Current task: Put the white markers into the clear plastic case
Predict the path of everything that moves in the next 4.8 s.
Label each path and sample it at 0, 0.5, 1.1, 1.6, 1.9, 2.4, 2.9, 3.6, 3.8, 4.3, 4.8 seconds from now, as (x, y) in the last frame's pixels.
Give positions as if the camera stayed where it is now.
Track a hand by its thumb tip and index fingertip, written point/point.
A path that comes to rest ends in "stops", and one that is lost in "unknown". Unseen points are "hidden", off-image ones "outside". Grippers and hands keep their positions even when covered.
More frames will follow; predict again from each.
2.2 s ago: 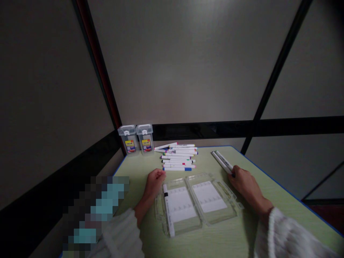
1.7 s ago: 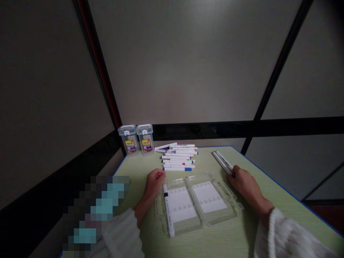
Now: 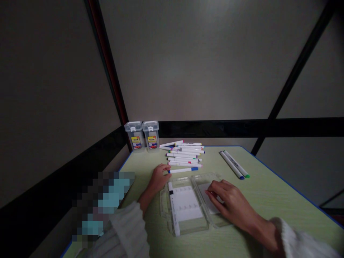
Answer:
white marker with blue caps: (183, 170) (183, 171) (183, 170) (182, 170) (187, 167) (197, 173) (201, 178) (199, 184) (198, 185) (193, 193) (192, 195)
left hand: (168, 175)/(172, 169) (169, 175)/(172, 173) (169, 172)/(170, 171) (170, 170)/(168, 169) (176, 170)/(173, 170) (185, 177)/(183, 178) (193, 188)/(193, 190) (201, 197)/(204, 201) (192, 186)/(194, 192) (176, 173)/(173, 166) (180, 172)/(179, 170)
right hand: (209, 192)/(211, 199) (207, 194)/(208, 201) (206, 195)/(207, 202) (206, 196)/(207, 203) (206, 195)/(202, 199) (207, 196)/(196, 176) (206, 197)/(196, 176) (207, 200)/(195, 190) (208, 201)/(194, 190) (206, 209)/(190, 200) (203, 212)/(189, 202)

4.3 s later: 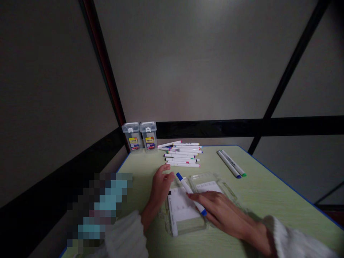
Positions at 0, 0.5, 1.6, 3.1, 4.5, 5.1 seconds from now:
white marker with blue caps: (190, 193) (189, 195) (188, 195) (187, 202) (181, 202) (180, 200)
left hand: (174, 173)/(171, 167) (177, 172)/(177, 170) (176, 174)/(178, 173) (176, 174)/(171, 182) (175, 172)/(173, 180) (175, 173)/(175, 179)
right hand: (203, 208)/(187, 200) (201, 212)/(186, 202) (200, 212)/(189, 206) (197, 224)/(190, 217) (188, 235)/(183, 219) (187, 230)/(179, 223)

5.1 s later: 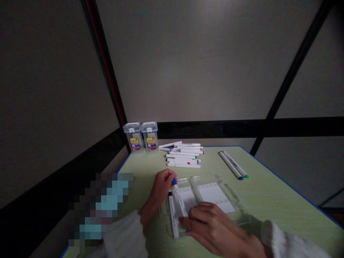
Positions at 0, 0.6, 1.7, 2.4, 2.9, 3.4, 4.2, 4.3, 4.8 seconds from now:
white marker with blue caps: (181, 201) (179, 201) (177, 204) (178, 206) (177, 207) stops
left hand: (176, 174)/(176, 179) (173, 177)/(175, 177) (173, 181)/(174, 179) (174, 182)/(174, 182) stops
right hand: (188, 232)/(180, 225) (185, 228)/(178, 219) (183, 231)/(179, 223) (191, 241)/(179, 215) (190, 241)/(177, 217) (190, 240)/(177, 219) (187, 241)/(174, 223) stops

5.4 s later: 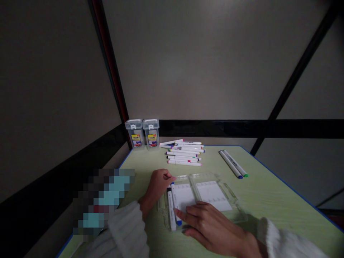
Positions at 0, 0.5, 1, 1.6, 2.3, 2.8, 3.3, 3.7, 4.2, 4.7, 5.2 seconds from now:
left hand: (175, 178)/(173, 181) (174, 181)/(172, 184) (175, 181)/(174, 180) (173, 177)/(173, 179) (173, 179)/(173, 179) (173, 179)/(173, 179) (173, 187)/(172, 180) (173, 190)/(173, 180) (172, 187)/(173, 180) (172, 187)/(171, 182) (173, 180)/(173, 179)

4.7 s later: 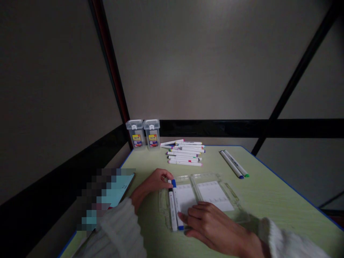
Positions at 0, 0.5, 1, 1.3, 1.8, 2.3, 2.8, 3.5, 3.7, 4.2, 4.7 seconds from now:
white marker with pale pink caps: hidden (186, 164) (186, 164) (186, 164) (186, 163) (185, 165) (185, 166) (184, 164) (183, 164) (184, 175) (178, 186)
left hand: (173, 187)/(172, 182) (174, 180)/(174, 179) (166, 162)/(167, 167) (166, 159)/(167, 162) (169, 166)/(174, 162) (170, 168)/(174, 164) (172, 170)/(174, 167) (171, 161)/(171, 160) (169, 158)/(169, 160) (168, 157)/(168, 165) (174, 160)/(171, 169)
right hand: (187, 235)/(179, 220) (186, 235)/(179, 216) (185, 232)/(178, 218) (185, 231)/(178, 218) (186, 231)/(178, 218) (187, 230)/(177, 218) (187, 230)/(178, 218) (188, 230)/(178, 218) (187, 230)/(177, 218) (191, 214)/(186, 214) (194, 214)/(188, 215)

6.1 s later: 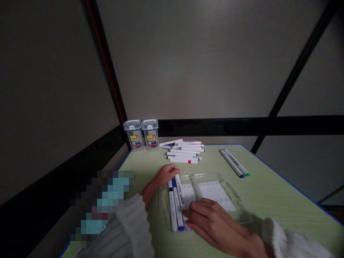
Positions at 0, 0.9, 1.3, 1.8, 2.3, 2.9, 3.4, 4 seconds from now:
white marker with pale pink caps: (181, 196) (183, 200) (183, 198) (181, 192) (180, 184) (183, 179) (185, 180) (187, 174)
clear plastic marker case: (200, 199) (201, 199) (200, 197) (197, 192) stops
left hand: (180, 171)/(178, 174) (181, 172)/(178, 176) (180, 170)/(176, 174) (175, 165)/(176, 170) (172, 161)/(172, 165) (171, 160)/(171, 166) (173, 161)/(173, 167) (172, 161)/(173, 164)
right hand: (188, 224)/(181, 219) (188, 239)/(180, 211) (187, 235)/(180, 208) (188, 225)/(179, 210) (190, 210)/(182, 201) (197, 196)/(189, 186) (199, 195)/(192, 183) (203, 189)/(194, 177)

